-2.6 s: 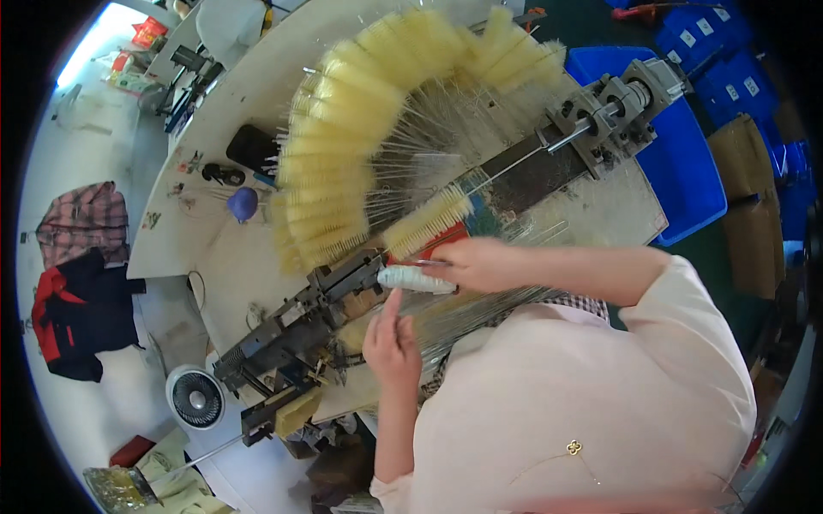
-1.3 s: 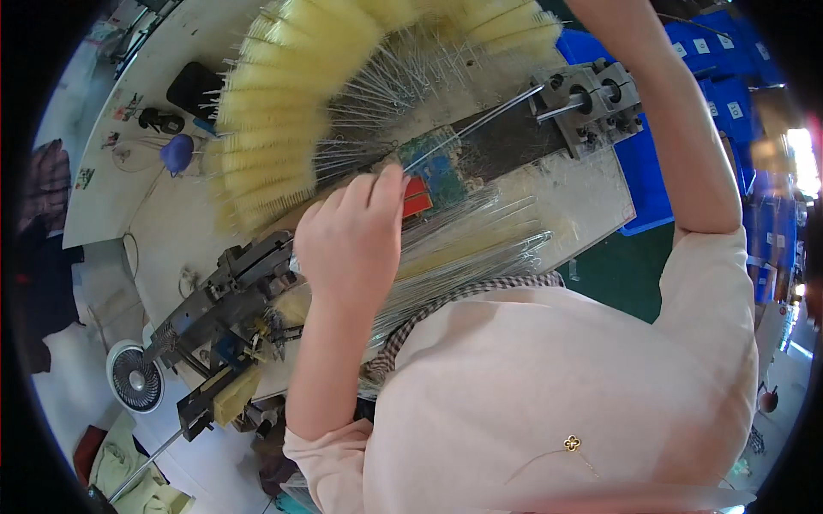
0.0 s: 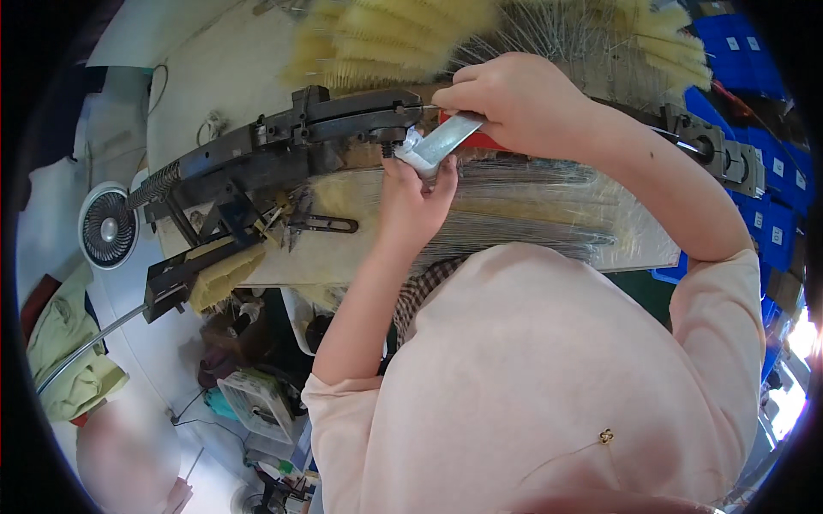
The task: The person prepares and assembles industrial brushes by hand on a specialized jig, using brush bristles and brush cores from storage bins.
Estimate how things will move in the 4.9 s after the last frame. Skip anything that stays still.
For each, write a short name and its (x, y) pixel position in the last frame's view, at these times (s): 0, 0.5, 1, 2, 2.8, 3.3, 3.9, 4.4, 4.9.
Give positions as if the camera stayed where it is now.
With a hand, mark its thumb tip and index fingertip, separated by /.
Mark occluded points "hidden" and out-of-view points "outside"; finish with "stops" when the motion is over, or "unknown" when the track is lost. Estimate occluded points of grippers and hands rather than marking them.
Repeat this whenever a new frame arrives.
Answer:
flat metal blade: (447, 136) (448, 211) (497, 239) (514, 294) (478, 291) (566, 200) (615, 218) (739, 172) (755, 136)
white-wrapped clamp lever: (414, 152) (407, 158) (435, 163) (435, 163) (435, 163) (435, 163) (435, 163) (435, 163) hidden
U-shaped wire core: (553, 113) (549, 110) (549, 110) (369, 249) hidden hidden hidden hidden hidden
U-shaped wire core: hidden hidden hidden hidden hidden hidden hidden (628, 152) (634, 96)
left hand: (451, 164)/(432, 141) (443, 165)/(416, 137) (396, 199)/(389, 179) (442, 265)/(442, 249) (316, 310)/(318, 310) (450, 235)/(440, 204) (500, 227)/(508, 196) (516, 200)/(520, 179) (532, 112)/(531, 97)
right hand: (476, 123)/(455, 110) (465, 191)/(439, 155) (512, 214)/(494, 189) (517, 258)/(477, 244) (476, 279)/(449, 262) (571, 217)/(568, 201) (619, 225)/(623, 210) (740, 171)/(745, 155) (749, 115)/(767, 105)

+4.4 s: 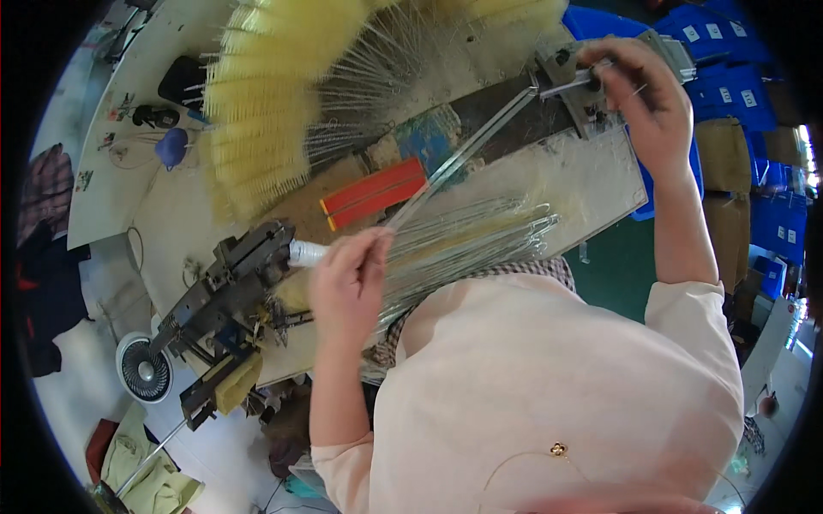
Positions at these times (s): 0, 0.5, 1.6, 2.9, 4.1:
flat metal blade: (615, 75) (566, 26) (322, 235) (406, 176) (380, 111)
red and yellow tray: (374, 194) (374, 194) (374, 194) (387, 191) (364, 178)
white-wrapped clamp lever: (309, 254) hidden (345, 254) (309, 260) (309, 260)
U-shaped wire core: (460, 157) (411, 114) (378, 166) (406, 149) (406, 149)
bunch of yellow bristles: hidden hidden hidden (264, 332) (336, 208)
left hand: (400, 252)/(397, 232) (359, 181)/(349, 171) (327, 252)/(325, 230) (264, 344)/(278, 335) (314, 206)/(364, 192)
right hand: (617, 72)/(607, 51) (544, 8)/outside (337, 214)/(324, 207) (438, 169)/(413, 155) (380, 136)/(384, 132)

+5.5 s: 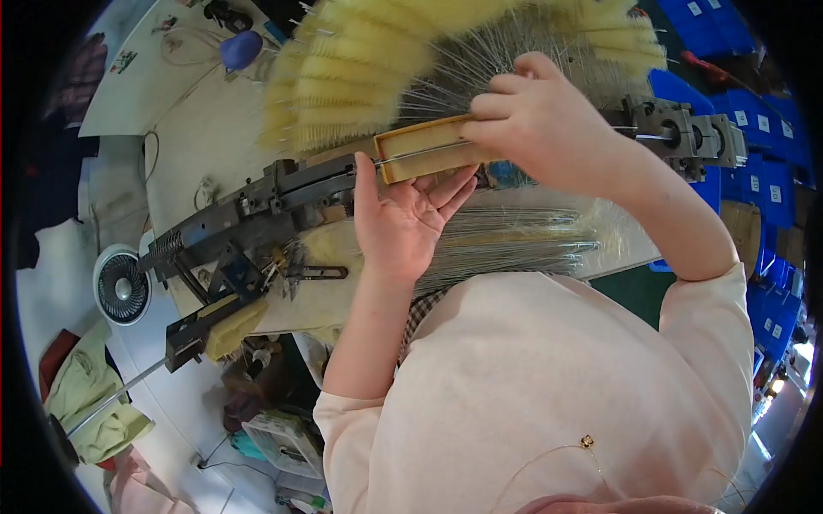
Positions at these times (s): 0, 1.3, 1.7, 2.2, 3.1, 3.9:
flat metal blade: hidden (498, 115) (462, 129) (518, 148) (543, 155) (585, 215)
red and yellow tray: (437, 146) hidden (451, 144) (447, 144) (459, 168) (454, 173)
bunch of yellow bristles: (431, 149) (451, 147) stops
right hand: (507, 140)/(497, 135) (545, 132)/(529, 127) (527, 130)/(508, 118) (558, 191)/(546, 160) (571, 196)/(564, 150) (598, 223)/(592, 208)

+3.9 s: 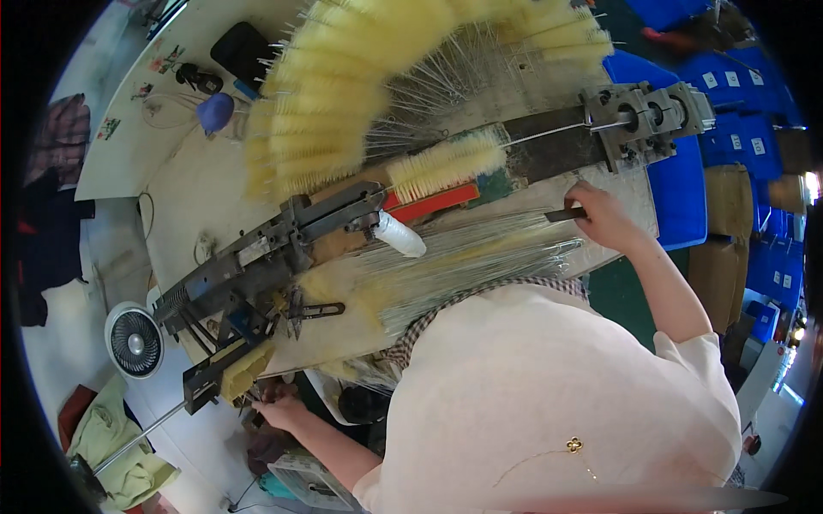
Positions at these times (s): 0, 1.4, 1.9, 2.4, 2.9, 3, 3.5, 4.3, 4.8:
flat metal blade: (564, 215) (542, 163) (563, 45) (658, 44) (468, 256) (428, 275) (383, 210) (447, 258) (483, 196)
red and yellow tray: (432, 203) (432, 203) (432, 203) (432, 203) (432, 203) (432, 203) (432, 203) (432, 203) (458, 217)
white-wrapped clamp lever: (399, 235) (354, 243) (381, 242) (381, 242) (383, 240) (385, 239) (392, 243) (362, 247) (362, 247)
U-shaped wire core: hidden (547, 217) (447, 138) (553, 145) (512, 164) (500, 165) (442, 173) (431, 171) (431, 171)
bunch of yellow bristles: (445, 166) (435, 167) (553, 11) hidden hidden hidden hidden hidden hidden
left hand: (249, 403)/(261, 394) (400, 256)/(380, 228) (379, 266)/(375, 258) (460, 199)/(471, 168) (391, 255)/(389, 242) (368, 266)/(367, 252) (378, 233)/(395, 204) (369, 259)/(363, 250) (285, 331)/(299, 326)
right hand: (579, 220)/(570, 206) (568, 147)/(545, 130) (552, 55)/(547, 47) (637, 29)/(614, 5) (481, 213)/(461, 200) (439, 228)/(426, 221) (396, 186)/(380, 187) (447, 234)/(398, 222) (504, 195)/(485, 182)

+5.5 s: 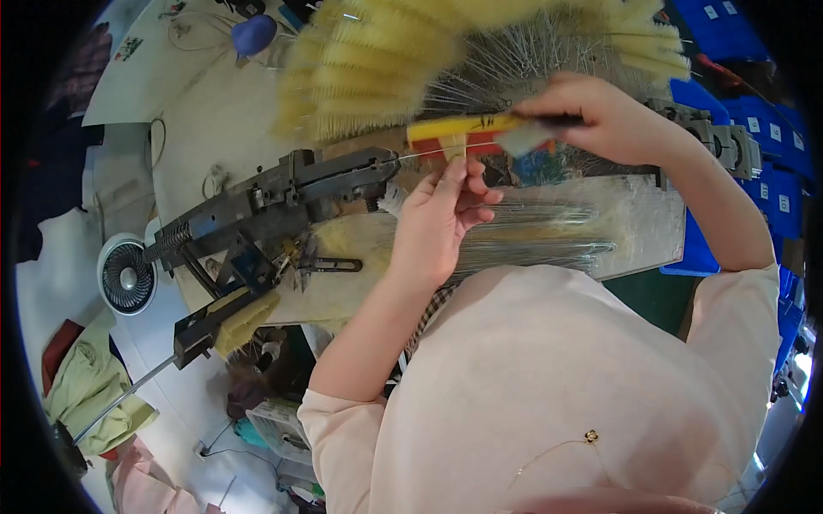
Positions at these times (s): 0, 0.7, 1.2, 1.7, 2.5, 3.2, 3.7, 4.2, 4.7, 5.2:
flat metal blade: (530, 135) (510, 134) (495, 134) (462, 139) (451, 140) (456, 136) (498, 126) (561, 138) (502, 132) (552, 136)
bunch of yellow bristles: (454, 145) (447, 156) (462, 146) (461, 146) (459, 144) (462, 146) (477, 144) (470, 141) (474, 143) (467, 143)
left hand: (452, 155)/(476, 169) (372, 154)/(460, 132) (372, 147)/(469, 125) (374, 148)/(464, 125) (372, 149)/(463, 122) (369, 152)/(463, 128) (370, 151)/(461, 130) (367, 154)/(450, 130) stops
right hand: (548, 123)/(522, 96) (554, 137)/(531, 116) (556, 134)/(537, 122) (531, 141)/(521, 137) (516, 140)/(504, 131) (535, 146)/(517, 132) (568, 130)/(554, 122) (585, 154)/(566, 144) (564, 132)/(549, 121) (584, 190)/(568, 130)

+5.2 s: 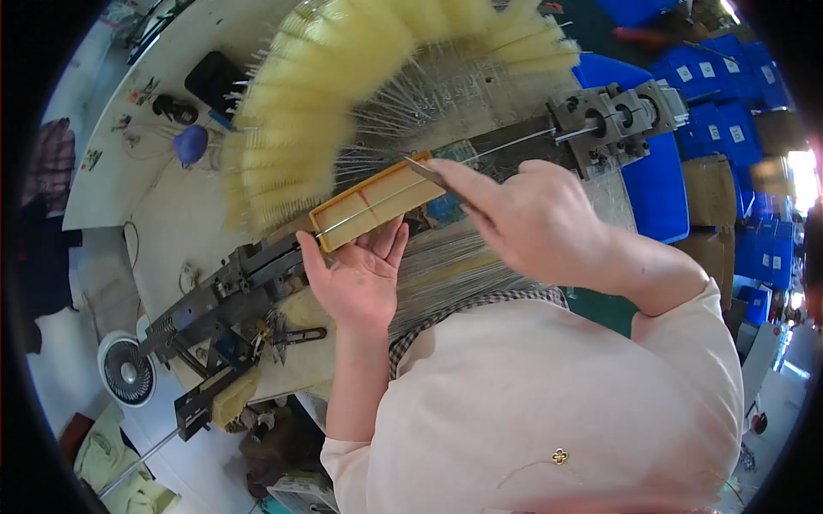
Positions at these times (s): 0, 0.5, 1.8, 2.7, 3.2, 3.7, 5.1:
flat metal blade: (435, 179) (429, 179) (545, 101) (527, 111) (514, 117) (429, 179) (530, 125)
red and yellow tray: (378, 202) (379, 202) (382, 200) (381, 199) (380, 200) (379, 200) (406, 217)
bunch of yellow bristles: (378, 204) (380, 205) (382, 203) (381, 202) (380, 203) (378, 203) (394, 193)
left hand: (297, 236)/(359, 198) (301, 230)/(369, 195) (296, 231)/(360, 196) (296, 234)/(360, 194) (297, 232)/(357, 197) (295, 231)/(359, 194) (398, 227)/(405, 218)
right hand: (482, 215)/(445, 168) (483, 232)/(447, 187) (561, 128)/(557, 100) (558, 139)/(545, 100) (543, 153)/(526, 114) (479, 239)/(448, 188) (544, 182)/(551, 124)

